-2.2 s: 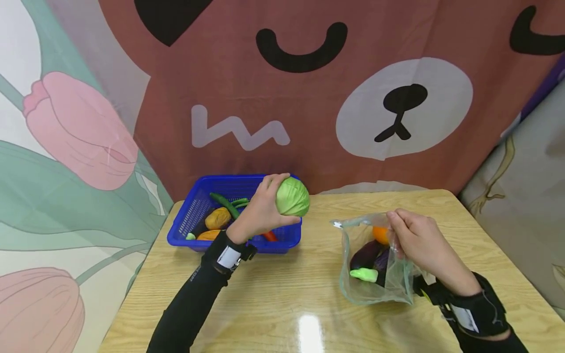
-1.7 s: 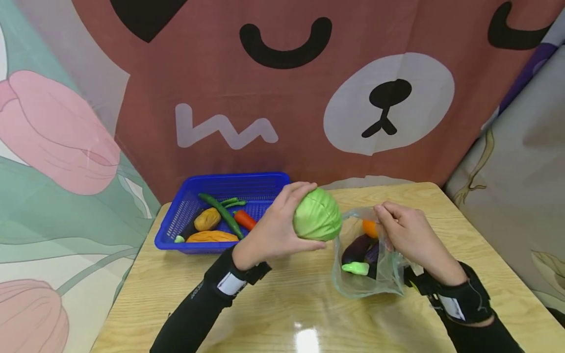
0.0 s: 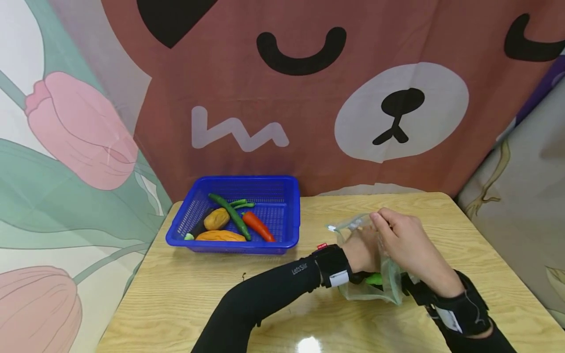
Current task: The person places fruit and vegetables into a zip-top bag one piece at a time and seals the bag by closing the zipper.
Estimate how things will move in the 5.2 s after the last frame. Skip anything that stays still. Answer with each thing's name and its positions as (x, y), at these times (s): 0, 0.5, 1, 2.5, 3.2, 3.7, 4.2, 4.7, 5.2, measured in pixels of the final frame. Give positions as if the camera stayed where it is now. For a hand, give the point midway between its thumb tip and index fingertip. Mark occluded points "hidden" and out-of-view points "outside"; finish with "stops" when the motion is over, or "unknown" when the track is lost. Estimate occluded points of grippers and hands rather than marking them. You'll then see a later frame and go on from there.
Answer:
orange carrot: (258, 226) (258, 226) (258, 226) (258, 226) (271, 218) (272, 198) (290, 194) (319, 217) (352, 252)
left hand: (385, 258) (392, 253) (378, 247) (268, 225) (261, 223) (268, 209) (291, 206) (328, 233) (377, 264)

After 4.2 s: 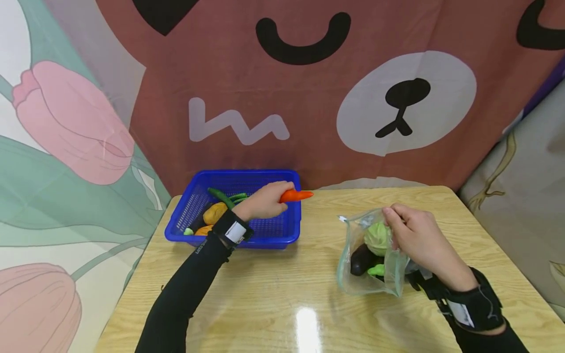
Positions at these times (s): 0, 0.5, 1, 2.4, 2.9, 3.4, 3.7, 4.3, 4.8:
orange carrot: (292, 196) (326, 225) (360, 258) (391, 249) (391, 265) (391, 282) stops
green cucumber: (223, 198) (223, 198) (223, 198) (223, 198) (223, 198) (223, 198) (223, 198) (223, 198) (243, 216)
left hand: (292, 202) (331, 231) (380, 264) (407, 259) unknown

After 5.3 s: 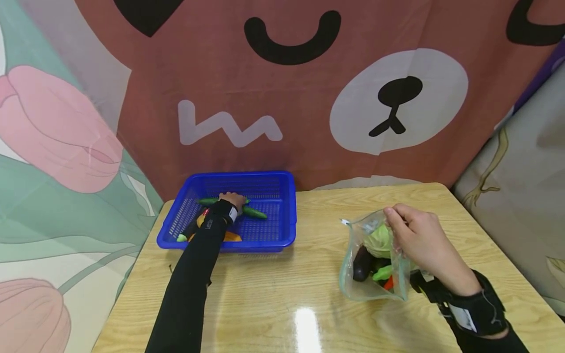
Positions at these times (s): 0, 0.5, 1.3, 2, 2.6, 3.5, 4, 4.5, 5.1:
green cucumber: (247, 210) (268, 189) (303, 222) (359, 237) (366, 248) (382, 247) (388, 259) (390, 268) (389, 268)
left hand: (244, 206) (268, 193) (316, 231) (377, 239) (392, 249) (402, 254) (399, 265) (399, 271) (304, 194)

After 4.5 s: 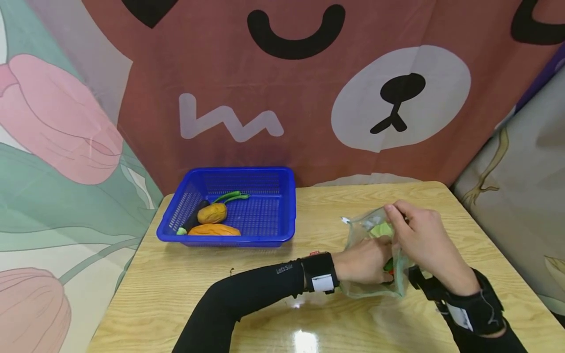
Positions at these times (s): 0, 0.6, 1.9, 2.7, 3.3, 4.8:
green cucumber: (388, 265) (374, 253) stops
yellow potato: (212, 213) (212, 213) (233, 199) (312, 208) (379, 254) hidden
clear zip-top bag: (375, 255) (374, 254) (377, 254) (376, 251) (379, 251) (385, 240)
left hand: (398, 268) (304, 190) (238, 198) (323, 211) (389, 255) (374, 230)
right hand: (389, 215) (386, 216) (391, 219) (394, 213) (397, 211) (400, 208)

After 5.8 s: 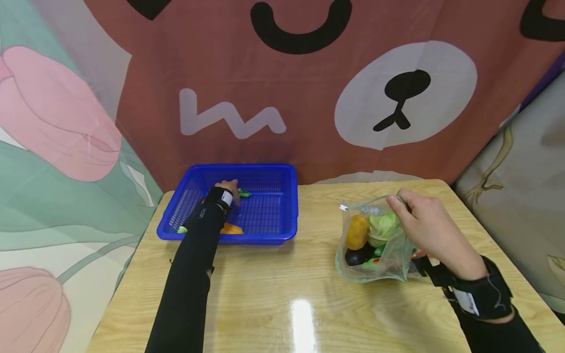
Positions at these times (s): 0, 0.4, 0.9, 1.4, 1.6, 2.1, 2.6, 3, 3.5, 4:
bunch of green chili peppers: (243, 194) (250, 196) (271, 201) (272, 192) (277, 182) (324, 199) (386, 239) (390, 229) (389, 234) (388, 244)
left hand: (240, 193) (247, 201) (263, 206) (269, 197) (276, 188) (324, 203) (385, 244) (394, 236) (387, 234) (397, 242)

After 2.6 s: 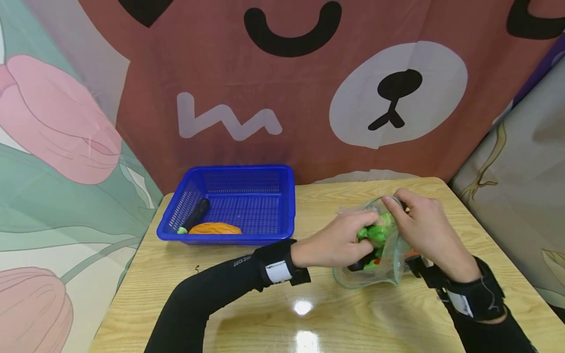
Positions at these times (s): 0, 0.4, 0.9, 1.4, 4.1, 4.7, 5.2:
bunch of green chili peppers: (373, 233) (380, 225) (382, 231) (379, 240) (370, 252) stops
slender dark eggplant: (196, 216) (196, 216) (196, 216) (196, 216) (224, 194) (234, 171) (271, 165)
left hand: (376, 240) (386, 232) (381, 231) (389, 238) (223, 202) (239, 175) (283, 167)

